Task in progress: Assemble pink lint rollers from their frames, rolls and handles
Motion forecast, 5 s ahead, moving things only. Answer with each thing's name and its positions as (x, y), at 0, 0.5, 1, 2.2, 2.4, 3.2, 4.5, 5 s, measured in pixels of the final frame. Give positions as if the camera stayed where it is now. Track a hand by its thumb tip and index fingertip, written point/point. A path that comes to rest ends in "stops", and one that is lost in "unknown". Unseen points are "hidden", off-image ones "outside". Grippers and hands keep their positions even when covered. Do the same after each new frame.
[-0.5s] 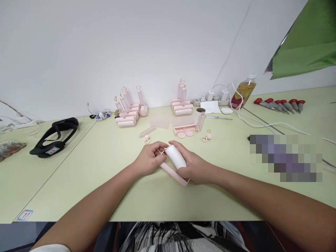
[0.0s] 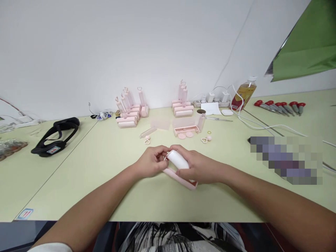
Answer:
white adhesive roll: (179, 162) (182, 165) (183, 163) (180, 162) (179, 161) (177, 159) (179, 151) (178, 152)
pink roller frame: (178, 176) (181, 178) (183, 175) (180, 175) (180, 174) (177, 172) (178, 161) (177, 162)
left hand: (166, 164)/(173, 155) (171, 164)/(172, 158) (172, 158)/(169, 156) (171, 155)/(168, 165) (171, 155)/(169, 166) (171, 153)/(164, 152) (170, 150)/(168, 157) (170, 156)/(170, 158)
right hand: (180, 173)/(169, 154) (181, 174)/(171, 157) (187, 169)/(168, 157) (184, 171)/(167, 156) (177, 170)/(167, 156) (174, 168)/(168, 155) (174, 158)/(172, 141) (175, 159)/(170, 145)

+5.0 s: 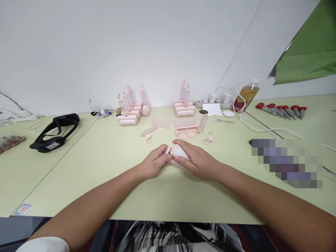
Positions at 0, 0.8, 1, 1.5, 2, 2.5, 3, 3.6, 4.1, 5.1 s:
white adhesive roll: (180, 153) (181, 154) (181, 155) (181, 156) (182, 156) (182, 157) (182, 153) (177, 148) (173, 148) (176, 145)
pink roller frame: (178, 162) (181, 165) (181, 166) (182, 166) (182, 166) (182, 166) (183, 165) (175, 155) (174, 154) (175, 152)
left hand: (172, 156)/(171, 158) (173, 158)/(173, 160) (173, 158)/(174, 159) (174, 159)/(174, 160) (174, 160)/(173, 162) (174, 160)/(173, 162) (174, 156)/(171, 160) (165, 146)/(162, 153) (156, 140)/(153, 147) (145, 140)/(146, 141)
right hand: (176, 159)/(171, 145) (176, 160)/(171, 148) (176, 160)/(170, 148) (177, 161)/(171, 152) (177, 162)/(172, 154) (177, 163)/(171, 154) (177, 157)/(173, 145) (179, 155)/(176, 141) (180, 159)/(172, 145) (180, 156)/(174, 142)

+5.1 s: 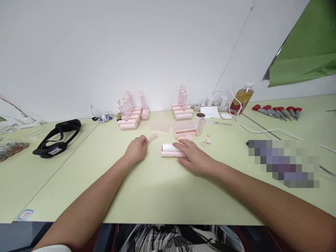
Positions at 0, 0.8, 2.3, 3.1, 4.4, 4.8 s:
translucent pink handle tube: (151, 139) (178, 157) (178, 170) (178, 175) (185, 152) (183, 160)
pink heart-loop handle cap: hidden (163, 161) (172, 170) (172, 175) (180, 169) (187, 177)
left hand: (145, 143)/(146, 145) (172, 167)/(169, 153) (173, 174)/(166, 176) (167, 180)/(166, 178) (176, 165)/(174, 167) (170, 159)/(172, 147)
right hand: (180, 158)/(173, 145) (177, 164)/(177, 162) (179, 174)/(183, 174) (173, 180)/(183, 178) (185, 152)/(183, 153) (180, 162)/(176, 148)

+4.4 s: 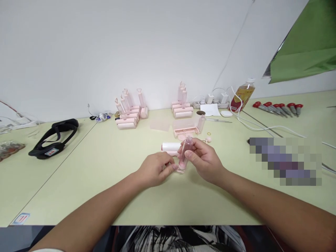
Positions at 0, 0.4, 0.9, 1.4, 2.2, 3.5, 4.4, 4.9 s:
white adhesive roll: (173, 147) (172, 146) (170, 148) (163, 145) (164, 141) (164, 144) (166, 140) (169, 141)
pink roller frame: (174, 153) (172, 153) (170, 155) (167, 150) (167, 148) stops
translucent pink handle tube: (185, 153) (184, 160) (181, 163) (181, 151) (178, 157) (183, 166) (183, 167) (181, 168)
pink heart-loop handle cap: (181, 169) (187, 178) (180, 177) hidden hidden (200, 184) (198, 184) (191, 186)
left hand: (176, 164)/(174, 166) (170, 158)/(172, 146) (168, 161)/(166, 150) (167, 157)/(163, 146) (162, 147)/(163, 149) (168, 155)/(165, 146) (166, 148)/(164, 144) (165, 141)/(166, 145)
right hand: (185, 151)/(183, 152) (180, 162)/(176, 147) (182, 161)/(181, 155) (180, 157)/(179, 144) (174, 161)/(169, 153) (175, 158)/(171, 160) (172, 154)/(173, 159) (170, 161)/(172, 161)

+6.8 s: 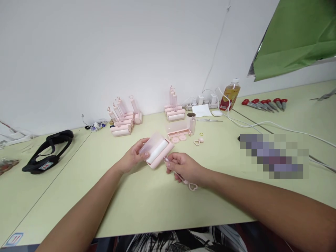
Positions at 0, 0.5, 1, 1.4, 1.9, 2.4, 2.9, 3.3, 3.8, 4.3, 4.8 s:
white adhesive roll: (158, 151) (163, 146) (154, 141) (152, 126) (156, 118) (156, 113) stops
pink roller frame: (162, 155) (166, 152) (154, 138) (152, 123) (156, 116) (156, 111) stops
translucent pink handle tube: (175, 171) (178, 169) (156, 129) (152, 110) (157, 106) (154, 102) stops
pink heart-loop handle cap: (191, 185) (189, 186) (158, 120) (152, 99) (157, 98) (152, 93) stops
translucent roller cover: (151, 146) (162, 145) (155, 143) (153, 127) (157, 118) (157, 114) stops
white adhesive roll: (191, 121) (191, 121) (191, 121) (191, 121) (191, 121) (191, 121) (191, 121) (191, 121) (190, 121) (168, 114) (156, 155)
round pink end cap: (175, 139) (175, 139) (175, 139) (175, 139) (175, 139) (175, 139) (175, 139) (175, 139) (175, 139) (175, 140) (173, 154)
left hand: (151, 153)/(154, 141) (160, 166)/(158, 143) (152, 147)/(147, 138) (153, 127)/(148, 127) (157, 121)/(150, 119) (154, 115)/(149, 112) (154, 113)/(151, 110) (155, 109)/(147, 105) (186, 120)/(189, 118) (162, 106)/(162, 109) (157, 151)/(155, 152)
right hand: (164, 163)/(167, 165) (166, 155)/(168, 162) (171, 147)/(166, 155) (167, 154)/(165, 158) (166, 158)/(165, 160) (165, 160)/(164, 160) (166, 161)/(164, 160) (166, 161)/(164, 161) (168, 159)/(166, 159) (177, 150)/(175, 143) (176, 155)/(177, 158)

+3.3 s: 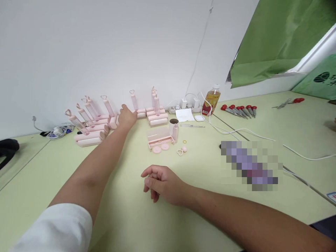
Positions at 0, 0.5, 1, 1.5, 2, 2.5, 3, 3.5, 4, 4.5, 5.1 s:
white adhesive roll: (174, 128) (172, 129) (145, 125) (128, 181) (135, 182) (140, 185) (139, 186) (140, 184) (140, 185) (139, 186) (138, 193)
round pink end cap: (157, 149) (157, 149) (157, 151) (154, 168) (154, 164) (152, 167) (147, 172) stops
left hand: (136, 112)/(126, 107) (169, 127)/(172, 124) (138, 113)/(139, 116) (132, 172)/(130, 173) (144, 183)/(139, 157) (149, 190)/(147, 167) (150, 191)/(148, 166) (152, 193)/(146, 171) (151, 193)/(146, 171) (150, 192)/(147, 167) (149, 189)/(148, 167)
right hand: (145, 181)/(142, 179) (147, 178)/(144, 176) (158, 162)/(157, 153) (158, 169)/(159, 172) (153, 166)/(149, 154) (154, 168)/(153, 161) (150, 177)/(153, 175) (151, 180)/(155, 181) (151, 178)/(157, 181) (151, 178)/(156, 180) (151, 181)/(152, 173)

